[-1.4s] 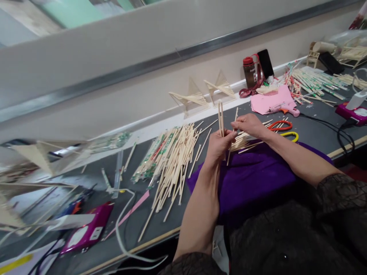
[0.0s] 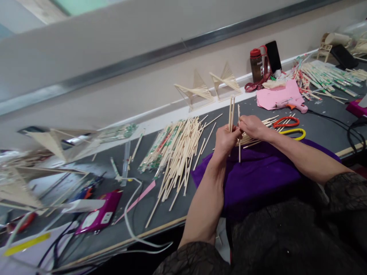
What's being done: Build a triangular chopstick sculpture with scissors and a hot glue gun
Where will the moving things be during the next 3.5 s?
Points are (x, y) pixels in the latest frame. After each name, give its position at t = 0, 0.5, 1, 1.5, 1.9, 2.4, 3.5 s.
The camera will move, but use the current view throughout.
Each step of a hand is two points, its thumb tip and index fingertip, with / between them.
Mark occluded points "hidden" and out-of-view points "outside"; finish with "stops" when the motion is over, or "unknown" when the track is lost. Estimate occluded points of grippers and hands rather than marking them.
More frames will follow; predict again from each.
small bundle of wooden chopsticks: (231, 125) (223, 123) (225, 125) (226, 125) (226, 122) (229, 125) (229, 124)
left hand: (244, 130)/(239, 134) (242, 124)/(236, 130) (245, 123)/(237, 130) (245, 122)/(240, 129) (245, 127)/(238, 131) stops
right hand: (240, 123)/(240, 129) (240, 120)/(240, 125) (236, 119)/(234, 124) (242, 118)/(240, 122) (251, 107)/(249, 108) (243, 114)/(242, 115) (248, 112)/(246, 114)

